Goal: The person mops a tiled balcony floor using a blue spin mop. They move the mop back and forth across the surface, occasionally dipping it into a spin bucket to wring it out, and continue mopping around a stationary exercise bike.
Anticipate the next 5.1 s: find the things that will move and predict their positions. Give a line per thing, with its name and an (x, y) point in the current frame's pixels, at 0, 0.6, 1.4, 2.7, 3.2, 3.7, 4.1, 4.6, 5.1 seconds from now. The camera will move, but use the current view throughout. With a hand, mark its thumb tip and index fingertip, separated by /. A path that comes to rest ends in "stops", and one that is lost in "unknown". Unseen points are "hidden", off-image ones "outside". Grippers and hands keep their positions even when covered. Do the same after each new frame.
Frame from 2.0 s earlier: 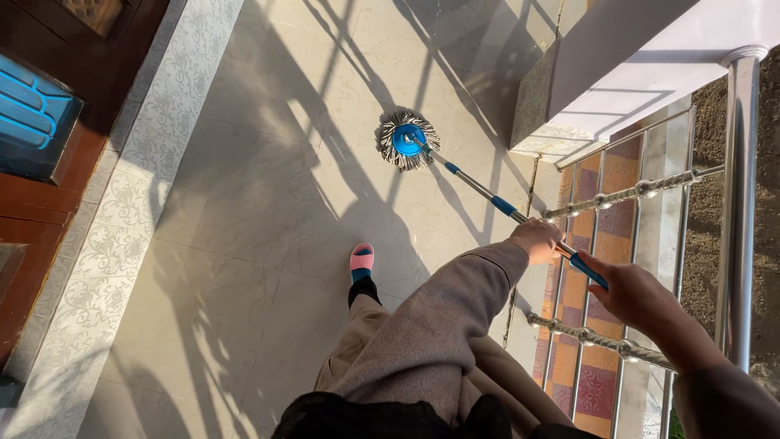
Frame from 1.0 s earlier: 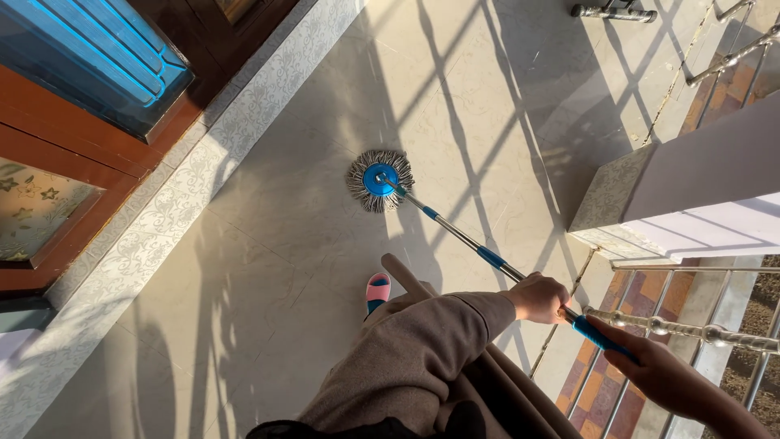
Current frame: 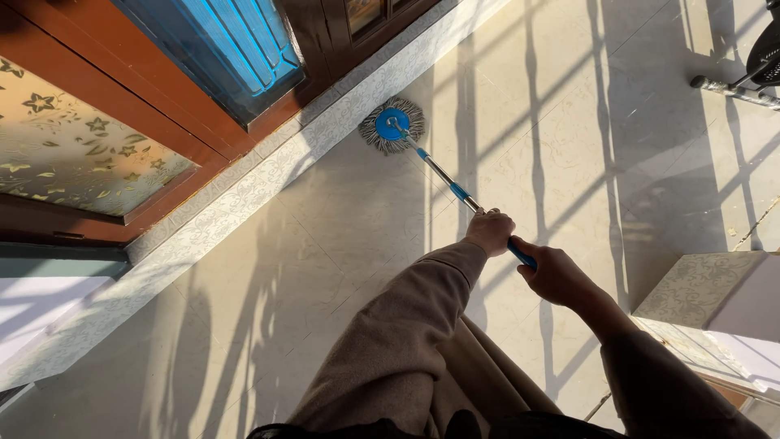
blue spin mop: (440, 173) (468, 317) (351, 227) (405, 216) (355, 382) (493, 262) (474, 347) outside (617, 436)
left hand: (508, 236)/(505, 237) (579, 420)/(577, 415) (410, 315)/(402, 316) (427, 276)/(423, 284) outside (477, 326)/(483, 328) (466, 417)/(472, 412) outside outside
right hand: (522, 272)/(512, 240) outside (383, 354)/(390, 327) (391, 291)/(381, 317) outside (457, 320)/(444, 334) (449, 425)/outside outside outside

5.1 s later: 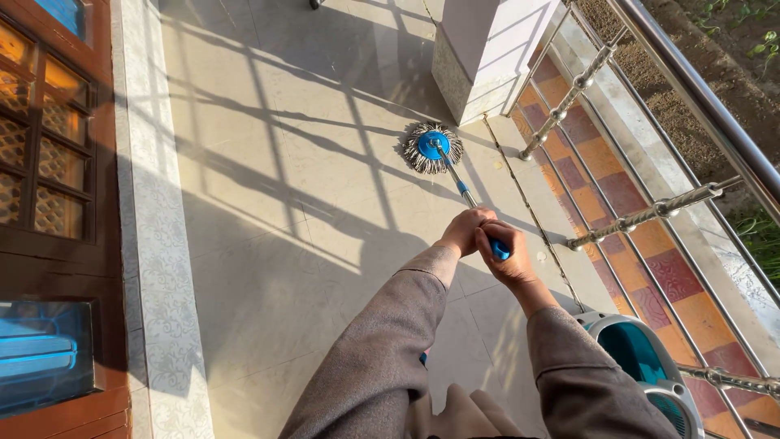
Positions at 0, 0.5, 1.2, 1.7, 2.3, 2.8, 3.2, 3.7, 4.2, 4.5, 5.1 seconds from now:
blue spin mop: (455, 174) (590, 295) (599, 163) (612, 167) (685, 276) (673, 241) (712, 366) (685, 320) outside outside outside
left hand: (486, 228)/(493, 228) (649, 352)/(644, 345) (599, 229)/(603, 232) (605, 237)/(607, 235) (688, 337)/(696, 334) (669, 302)/(674, 296) outside/(708, 436) (687, 377)/(687, 375) outside outside outside
right hand: (476, 231)/(480, 247) (675, 366)/(680, 388) (600, 235)/(617, 245) (624, 242)/(638, 254) (745, 374)/(755, 388) (715, 329)/(723, 346) outside (742, 438)/outside outside outside outside

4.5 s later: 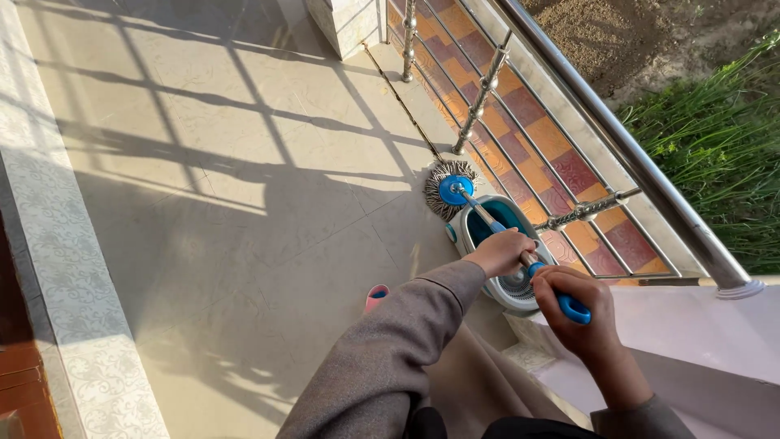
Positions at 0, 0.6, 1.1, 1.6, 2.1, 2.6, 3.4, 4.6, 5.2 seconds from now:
blue spin mop: (484, 215) (479, 264) (421, 219) (387, 216) (287, 123) (317, 248) (187, 163) (47, 214) outside
left hand: (527, 260)/(520, 262) (545, 286)/(539, 292) (476, 247)/(471, 243) (455, 223)/(457, 225) (336, 146)/(342, 149) (403, 251)/(393, 263) (256, 187)/(258, 176) (143, 232)/(149, 226) (114, 289)/(115, 292)
right hand: (536, 289)/(535, 294) (602, 340)/(604, 352) (488, 277)/(493, 293) (464, 236)/(472, 255) (310, 155)/(313, 159) (386, 290)/(391, 289) (204, 206)/(210, 195) (76, 262)/(70, 253) (24, 336)/(21, 323)

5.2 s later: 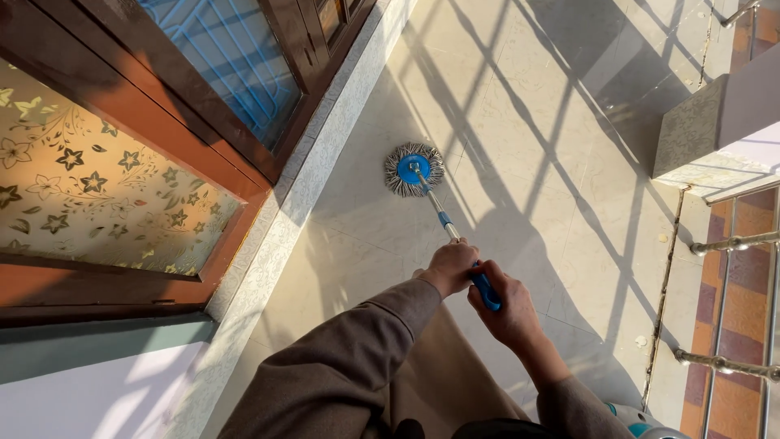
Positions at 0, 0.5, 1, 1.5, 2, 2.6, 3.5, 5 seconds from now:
blue spin mop: (436, 205) (404, 166) (369, 71) (340, 155) (307, 318) (254, 294) outside (567, 411)
left hand: (475, 265)/(468, 264) (443, 217)/(444, 213) (398, 123)/(399, 126) (390, 200)/(389, 199) (391, 343)/(388, 335) (316, 324)/(321, 314) outside (571, 436)/(568, 425)
right hand: (472, 291)/(474, 276) (429, 224)/(430, 213) (371, 116)/(375, 107) (369, 212)/(368, 199) (367, 414)/(362, 398) (247, 373)/(254, 381) outside outside

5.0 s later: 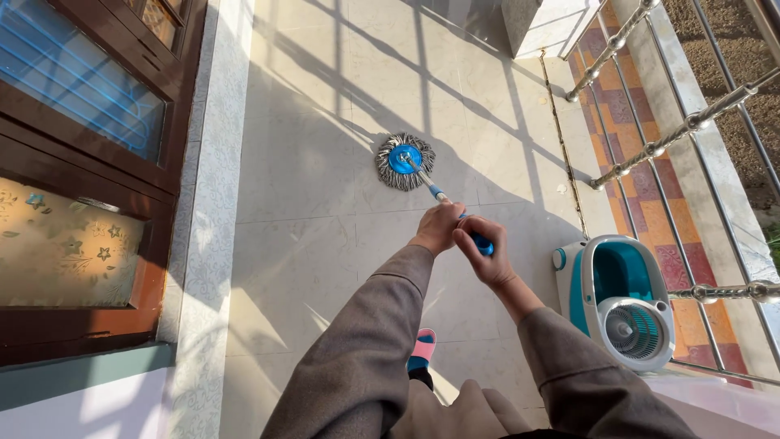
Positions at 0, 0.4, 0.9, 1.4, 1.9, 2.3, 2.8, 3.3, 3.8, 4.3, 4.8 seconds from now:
blue spin mop: (429, 183) (485, 201) (623, 307) (585, 144) (699, 244) (688, 216) (639, 141) (565, 166) (551, 143) (482, 137) (521, 221)
left hand: (461, 219)/(462, 217) (515, 231)/(514, 234) (641, 325)/(634, 327) (570, 198)/(578, 195) (712, 280)/(702, 279) (700, 267)/(691, 269) (616, 176)/(611, 190) (586, 216)/(576, 216) (590, 204)/(579, 204) (541, 177)/(507, 176) (575, 275)/(535, 255)
right hand: (453, 229)/(461, 246) (544, 223)/(544, 253) (720, 369)/(718, 395) (603, 202)/(605, 213) outside (775, 289)/(763, 304) (666, 169)/(668, 185) (660, 226)/(663, 241) (615, 215)/(614, 188) (553, 205)/(545, 184) (621, 313)/(604, 285)

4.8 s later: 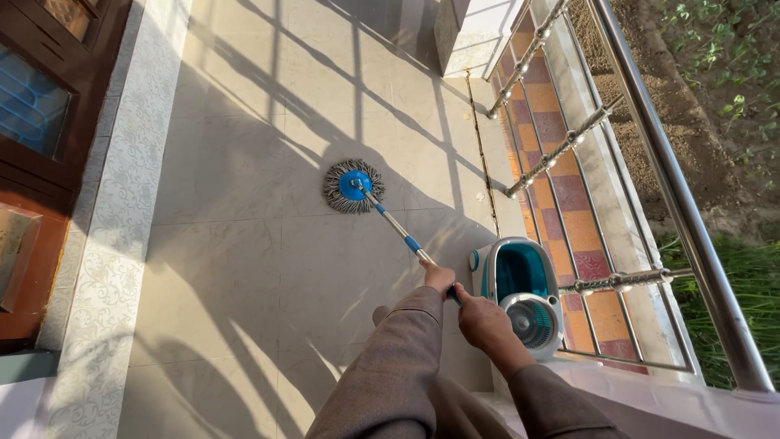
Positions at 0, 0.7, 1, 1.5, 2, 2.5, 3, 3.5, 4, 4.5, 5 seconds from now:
blue spin mop: (396, 226) (397, 309) (274, 286) (147, 299) (244, 374) (406, 366) (415, 411) (462, 373) (527, 321) outside outside
left hand: (449, 277)/(419, 259) (452, 403)/(454, 383) (351, 345)/(348, 340) (238, 326)/(240, 327) (349, 391)/(354, 394) (459, 414)/(466, 419) outside (476, 411)/(479, 420) (531, 363)/(531, 364) outside outside
right hand: (466, 309)/(458, 284) outside/(451, 398) (317, 396)/(313, 354) (207, 378)/(197, 346) outside/(319, 435) outside outside outside (561, 418)/(557, 427) outside outside

